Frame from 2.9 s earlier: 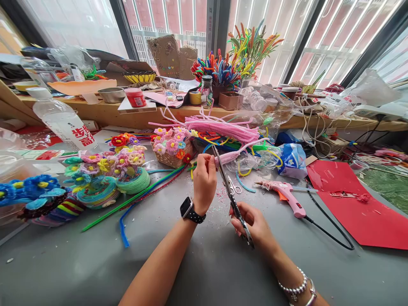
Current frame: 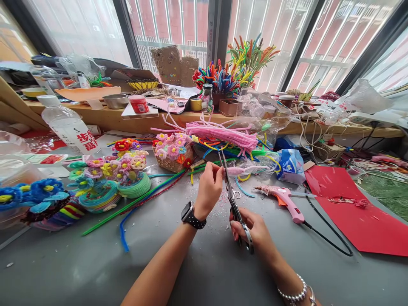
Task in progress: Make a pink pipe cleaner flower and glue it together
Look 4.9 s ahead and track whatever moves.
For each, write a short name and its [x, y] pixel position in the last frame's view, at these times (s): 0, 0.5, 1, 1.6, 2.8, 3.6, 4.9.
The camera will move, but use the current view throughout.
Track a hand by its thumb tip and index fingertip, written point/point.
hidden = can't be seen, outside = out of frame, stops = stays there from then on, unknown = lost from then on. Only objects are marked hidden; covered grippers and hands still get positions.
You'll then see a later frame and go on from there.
large black-handled scissors: [233, 205] [233, 204] [226, 201] [223, 201] [226, 200] stops
pale pink pipe cleaner flower piece: [236, 171] [236, 172] [230, 170] [227, 174] [225, 175] [224, 165] [226, 170]
left hand: [223, 169]/[221, 174] [224, 170]/[221, 175] [217, 169]/[214, 174] [215, 169]/[211, 174] [219, 168]/[214, 174] [213, 164]/[208, 170] [216, 166]/[208, 174]
right hand: [228, 222]/[231, 224] [231, 222]/[231, 221] [224, 214]/[223, 216] [220, 208]/[222, 216] [225, 211]/[225, 216] [233, 219]/[224, 215] [229, 218]/[227, 217]

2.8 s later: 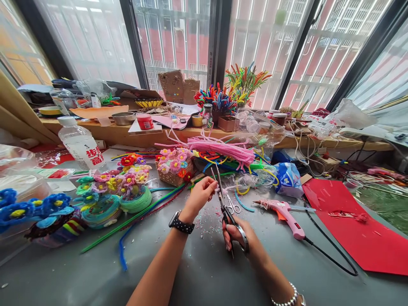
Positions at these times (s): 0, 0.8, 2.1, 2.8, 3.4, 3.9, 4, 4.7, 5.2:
large black-handled scissors: [226, 214] [226, 214] [229, 215] [243, 212] [293, 245] [290, 247] stops
pale pink pipe cleaner flower piece: [226, 189] [224, 179] [226, 184] [214, 198] stops
left hand: [219, 182]/[215, 188] [213, 178]/[209, 184] [217, 180]/[209, 188] [209, 177]/[205, 180] [194, 192]/[193, 191] [198, 195]/[197, 193] [204, 195]/[202, 194] [212, 193]/[206, 191] [210, 192]/[204, 191]
right hand: [226, 225]/[226, 231] [234, 234]/[225, 230] [230, 234]/[228, 232] [238, 226]/[239, 229] [309, 269]/[302, 255] [250, 222]/[247, 217] [224, 212]/[222, 202] [229, 191]/[227, 191] [302, 171]/[300, 170]

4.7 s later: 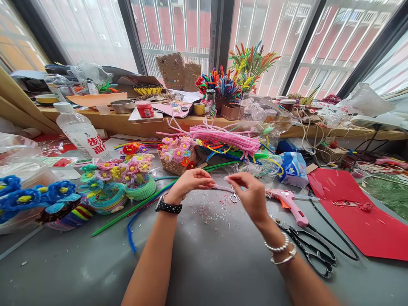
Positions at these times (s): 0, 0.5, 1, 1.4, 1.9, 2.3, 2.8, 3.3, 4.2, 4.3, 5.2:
pale pink pipe cleaner flower piece: [219, 187] [219, 187] [219, 187] [215, 186] [214, 171] [224, 185] [222, 175] [228, 183] [241, 175] [240, 175] [232, 178]
left hand: [215, 181]/[210, 180] [213, 180]/[208, 180] [212, 179]/[207, 180] [211, 176]/[206, 179] [218, 174]/[216, 178] [231, 187]/[228, 189] [221, 170]/[220, 170] [231, 178]/[229, 183] [231, 180]/[230, 183] [231, 183]/[230, 186] [225, 173]/[222, 175]
right hand: [233, 180]/[231, 180] [309, 160]/[306, 159] [293, 161]/[291, 159] [226, 188]/[225, 188] [223, 183]/[221, 186] [229, 178]/[231, 184] [230, 178]/[232, 186] [224, 186]/[223, 188] [240, 173]/[240, 177] [240, 174]/[240, 177] [230, 179]/[231, 184]

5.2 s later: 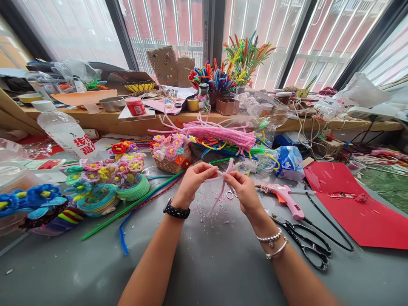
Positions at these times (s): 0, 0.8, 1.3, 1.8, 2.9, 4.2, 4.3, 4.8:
pale pink pipe cleaner flower piece: [224, 175] [218, 183] [218, 181] [226, 175] [234, 173] [226, 188] [226, 188] [224, 200]
left hand: [218, 170]/[216, 172] [219, 173]/[217, 177] [222, 174]/[217, 178] [221, 171]/[221, 172] [226, 176]/[224, 179] [232, 187]/[224, 193] [232, 187]/[225, 192] [232, 196]/[226, 198]
right hand: [224, 176]/[226, 181] [215, 184]/[222, 191] [216, 182]/[221, 191] [226, 174]/[226, 179] [235, 170]/[234, 174] [228, 177]/[229, 178] [230, 176]/[230, 176] [235, 185]/[237, 187]

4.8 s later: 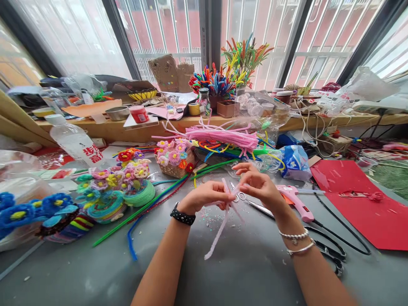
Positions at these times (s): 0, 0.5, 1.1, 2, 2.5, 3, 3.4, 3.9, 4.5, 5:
pale pink pipe cleaner flower piece: [228, 202] [226, 183] [225, 177] [228, 183] [229, 183] [234, 175] [229, 185] [229, 186] [228, 180] [228, 178]
left hand: [236, 198]/[230, 201] [229, 181]/[224, 184] [226, 175]/[223, 178] [229, 179]/[229, 183] [228, 182]/[227, 177] [224, 176]/[221, 169] [232, 180]/[229, 181] [225, 174]/[222, 172] [223, 173]/[221, 171] [225, 178]/[224, 178]
right hand: [238, 187]/[240, 189] [236, 176]/[236, 179] [234, 178]/[232, 184] [227, 185]/[226, 193] [227, 185]/[226, 189] [233, 175]/[233, 179] [223, 192]/[225, 196] [227, 184]/[230, 189] [228, 179]/[227, 182] [229, 179]/[228, 181]

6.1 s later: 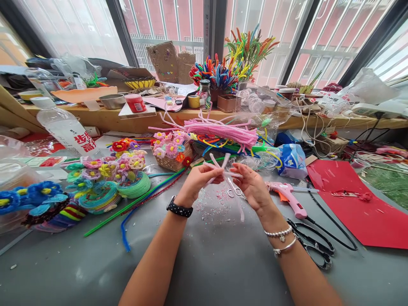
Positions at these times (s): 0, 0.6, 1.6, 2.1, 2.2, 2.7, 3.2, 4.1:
right hand: [239, 167]/[235, 166] [238, 171]/[236, 173] [235, 175]/[230, 168] [232, 178]/[224, 174] [232, 178]/[223, 175] [229, 180]/[229, 168] [232, 178]/[223, 173] [227, 177]/[227, 182]

